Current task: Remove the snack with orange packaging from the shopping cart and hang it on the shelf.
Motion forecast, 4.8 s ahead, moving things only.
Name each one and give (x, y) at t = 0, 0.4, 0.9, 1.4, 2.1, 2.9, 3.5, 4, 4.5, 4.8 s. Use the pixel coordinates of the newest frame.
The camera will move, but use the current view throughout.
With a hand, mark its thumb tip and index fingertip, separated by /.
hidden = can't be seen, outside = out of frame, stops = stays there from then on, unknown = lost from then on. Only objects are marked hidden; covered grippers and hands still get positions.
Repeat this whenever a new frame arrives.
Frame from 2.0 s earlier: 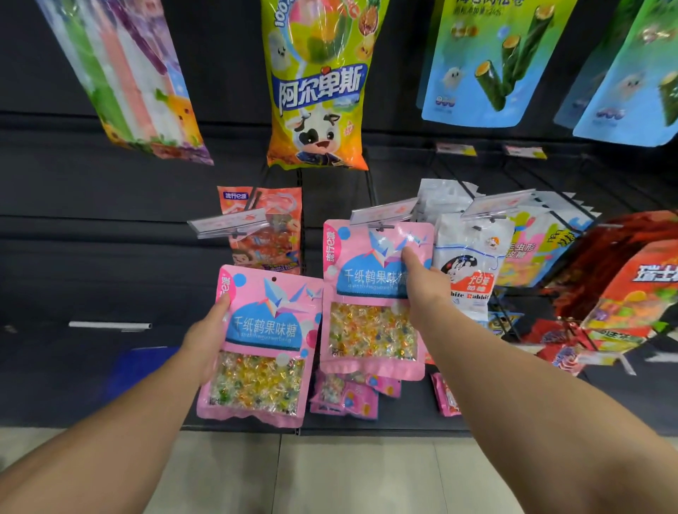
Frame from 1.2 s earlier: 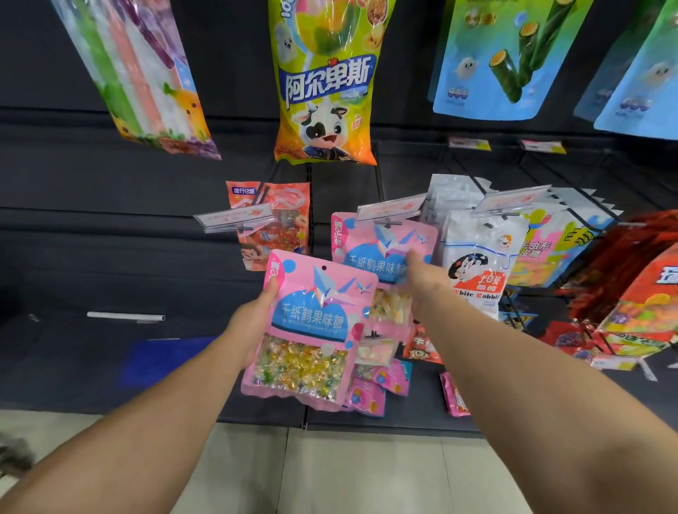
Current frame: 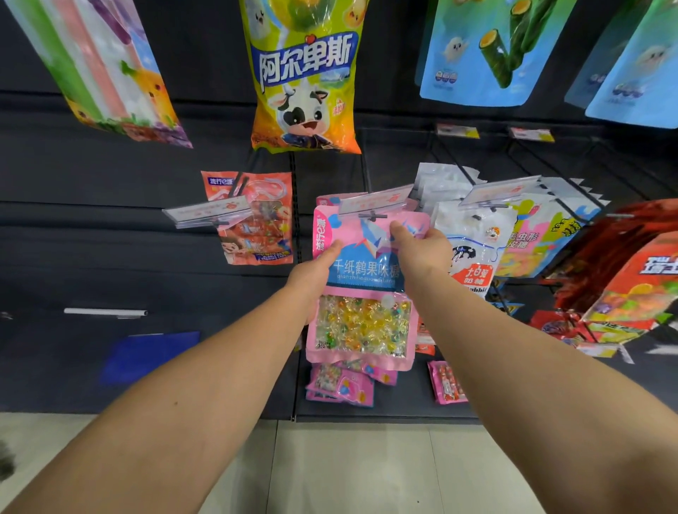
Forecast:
pink fruit candy bag: (366, 286) (366, 249) (371, 243) stops
left hand: (348, 237)/(339, 262) (339, 257)/(304, 252) (180, 332)/(161, 289) outside outside outside outside outside outside outside
right hand: (394, 220)/(402, 235) (386, 237)/(417, 240) (195, 315)/(219, 274) outside outside outside outside outside outside outside

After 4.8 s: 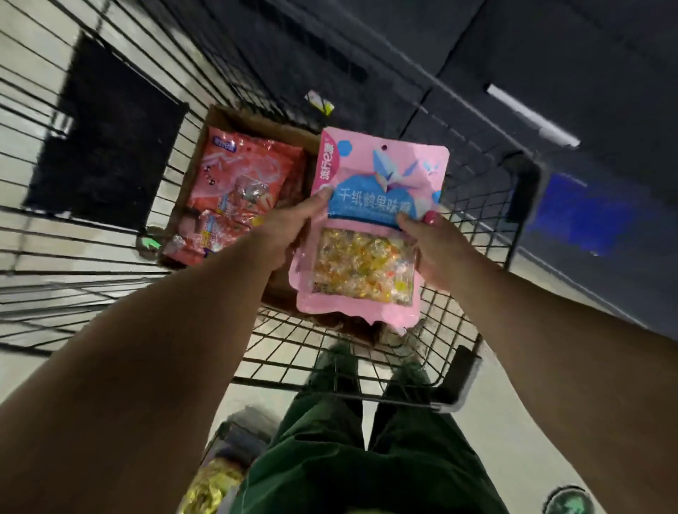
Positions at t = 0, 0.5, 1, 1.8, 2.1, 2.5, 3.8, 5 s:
pink fruit candy bag: (370, 228) (659, 252) outside outside outside outside outside hidden
pink fruit candy bag: (302, 254) outside hidden outside outside outside outside outside
left hand: (337, 192)/(327, 208) (624, 179)/(586, 185) unknown
right hand: (392, 217)/(395, 218) outside outside outside outside outside outside outside

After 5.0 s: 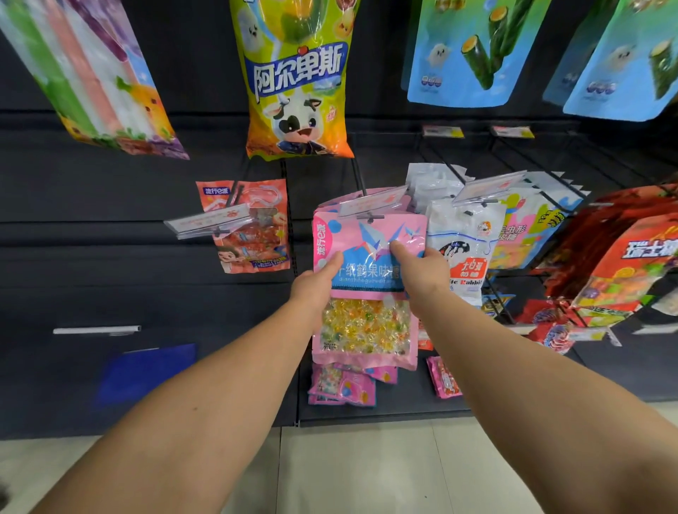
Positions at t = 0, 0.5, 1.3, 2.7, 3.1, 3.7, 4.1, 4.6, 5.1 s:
pink fruit candy bag: (368, 289) (365, 268) (256, 289) stops
left hand: (346, 248)/(338, 271) (342, 256)/(309, 265) outside outside outside outside outside outside outside
right hand: (393, 240)/(401, 252) (389, 239)/(411, 247) outside outside outside outside outside outside outside

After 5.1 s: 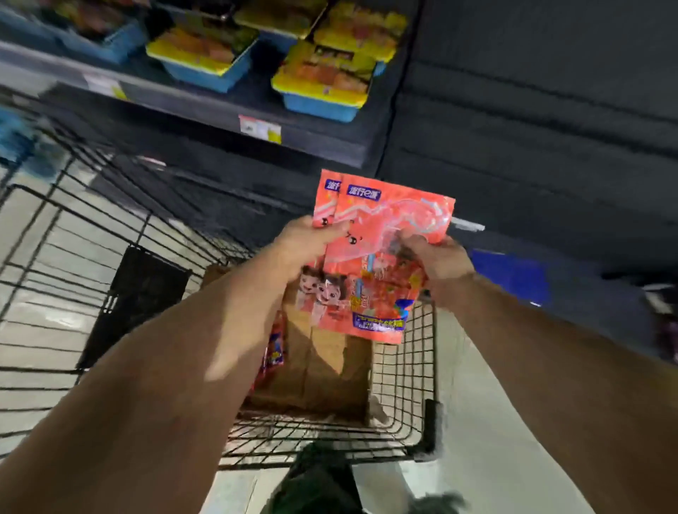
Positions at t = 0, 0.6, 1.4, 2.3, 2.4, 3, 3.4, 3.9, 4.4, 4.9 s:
orange candy bag: (379, 260) outside outside outside outside outside outside outside outside hidden
orange candy bag: (316, 246) outside outside outside outside outside outside outside outside outside
left hand: (348, 230)/(341, 229) outside outside outside outside outside outside outside outside outside
right hand: (397, 231)/(397, 243) outside outside outside outside outside outside outside outside outside

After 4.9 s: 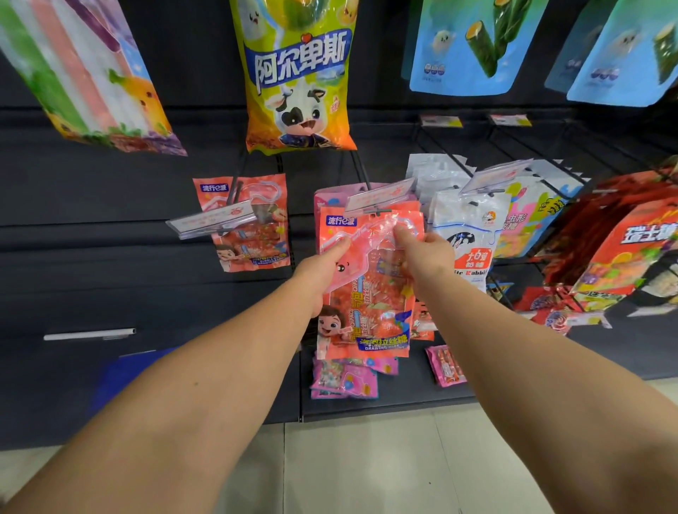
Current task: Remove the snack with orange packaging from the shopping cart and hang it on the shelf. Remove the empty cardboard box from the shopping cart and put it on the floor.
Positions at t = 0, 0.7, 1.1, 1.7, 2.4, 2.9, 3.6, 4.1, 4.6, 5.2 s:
orange candy bag: (368, 283) (369, 279) (360, 250) (340, 239) stops
left hand: (352, 238)/(346, 257) (352, 229)/(340, 259) (322, 270)/(296, 252) outside unknown
right hand: (397, 222)/(404, 238) (400, 218)/(409, 230) (362, 254)/(376, 257) outside unknown

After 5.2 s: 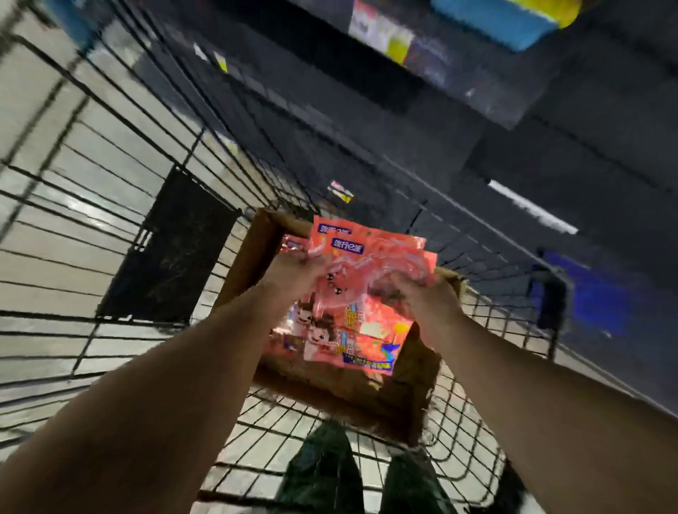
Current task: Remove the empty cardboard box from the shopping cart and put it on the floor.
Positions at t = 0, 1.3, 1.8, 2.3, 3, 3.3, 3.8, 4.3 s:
orange candy bag: (368, 301) hidden hidden outside outside outside outside hidden
orange candy bag: (316, 281) hidden outside outside outside outside outside outside

